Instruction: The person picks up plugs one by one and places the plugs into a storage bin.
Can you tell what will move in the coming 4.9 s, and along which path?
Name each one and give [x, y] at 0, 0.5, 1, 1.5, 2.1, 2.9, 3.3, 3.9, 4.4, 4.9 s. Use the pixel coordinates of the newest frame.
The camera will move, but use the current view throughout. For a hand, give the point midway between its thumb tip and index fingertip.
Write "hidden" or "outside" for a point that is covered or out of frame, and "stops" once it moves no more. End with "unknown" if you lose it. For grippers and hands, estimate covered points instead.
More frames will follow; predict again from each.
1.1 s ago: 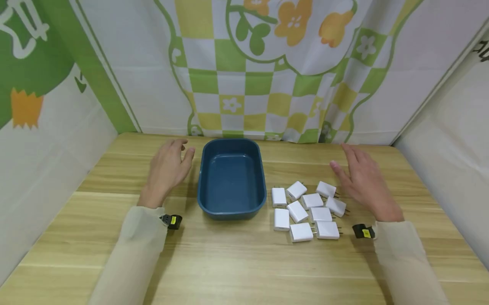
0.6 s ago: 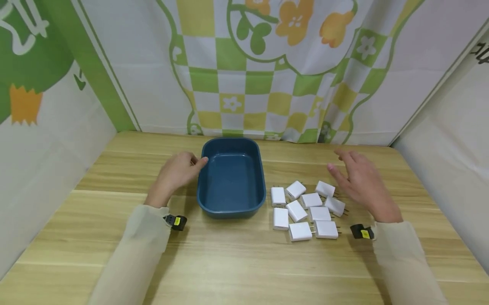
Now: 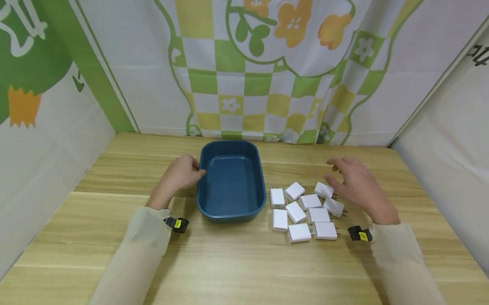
dark blue storage bin: [231, 181] [232, 187] [234, 196] [236, 200] [241, 202] stops
white charger plug: [324, 191] [324, 191] [324, 191] [323, 189] [323, 189] [323, 184] [321, 180] [315, 180] [301, 182] [282, 180]
left hand: [198, 172] [196, 179] [200, 189] [201, 192] stops
right hand: [318, 170] [319, 186] [317, 184] [312, 187] [312, 188] [312, 184] [310, 179] [304, 178] [292, 184] [271, 182]

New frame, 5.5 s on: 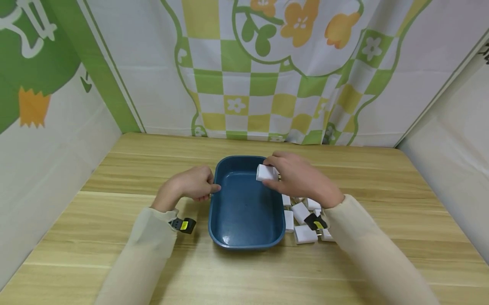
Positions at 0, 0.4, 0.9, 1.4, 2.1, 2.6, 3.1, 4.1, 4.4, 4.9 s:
white charger plug: [267, 174] [257, 172] [244, 174] [235, 175] [231, 181] stops
right hand: [256, 175] [246, 172] [234, 173] [227, 176] stops

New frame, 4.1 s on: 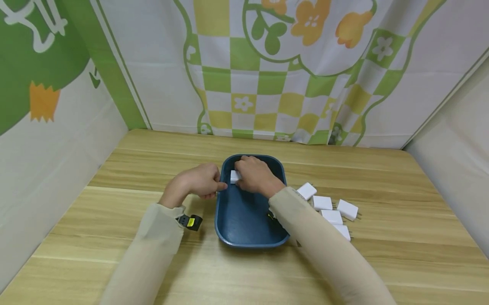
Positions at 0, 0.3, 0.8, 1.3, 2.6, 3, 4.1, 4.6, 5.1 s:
right hand: [231, 177] [231, 177] [230, 178] [228, 172] [245, 170] [261, 170] [291, 174] [295, 182] [297, 186]

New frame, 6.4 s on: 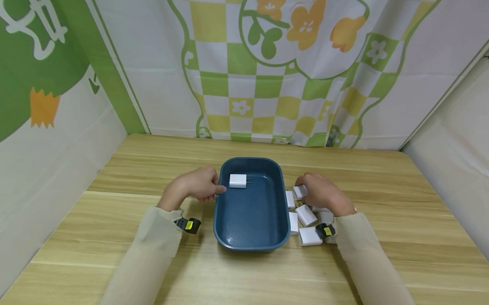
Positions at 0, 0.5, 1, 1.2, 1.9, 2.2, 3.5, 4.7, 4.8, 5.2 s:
white charger plug: [300, 192] [301, 188] [303, 183] [304, 181] [304, 175] [302, 174] [284, 178] [256, 174] [253, 175] [245, 181]
right hand: [293, 191] [292, 189] [293, 183] [294, 181] [293, 174] [290, 174] [275, 179] [245, 175] [242, 176] [236, 182]

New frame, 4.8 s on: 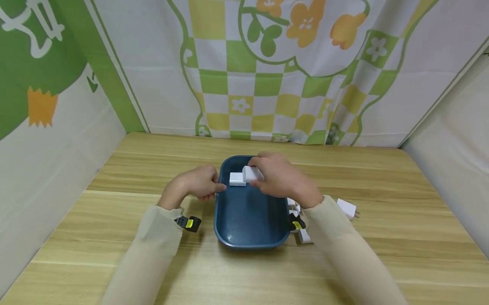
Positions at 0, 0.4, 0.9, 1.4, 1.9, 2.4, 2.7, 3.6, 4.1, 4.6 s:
white charger plug: [253, 174] [245, 180] [239, 189] [236, 196] [236, 197] [236, 197] [236, 195] [236, 189] stops
right hand: [242, 175] [236, 181] [231, 188] [230, 196] [230, 197] [230, 196] [230, 194] [231, 189] stops

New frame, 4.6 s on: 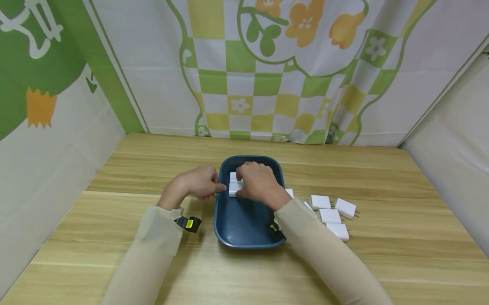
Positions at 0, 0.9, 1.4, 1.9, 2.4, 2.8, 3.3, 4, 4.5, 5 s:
right hand: [231, 186] [240, 175] [255, 172] [271, 174] [283, 177] [290, 181] [298, 189] [303, 200] stops

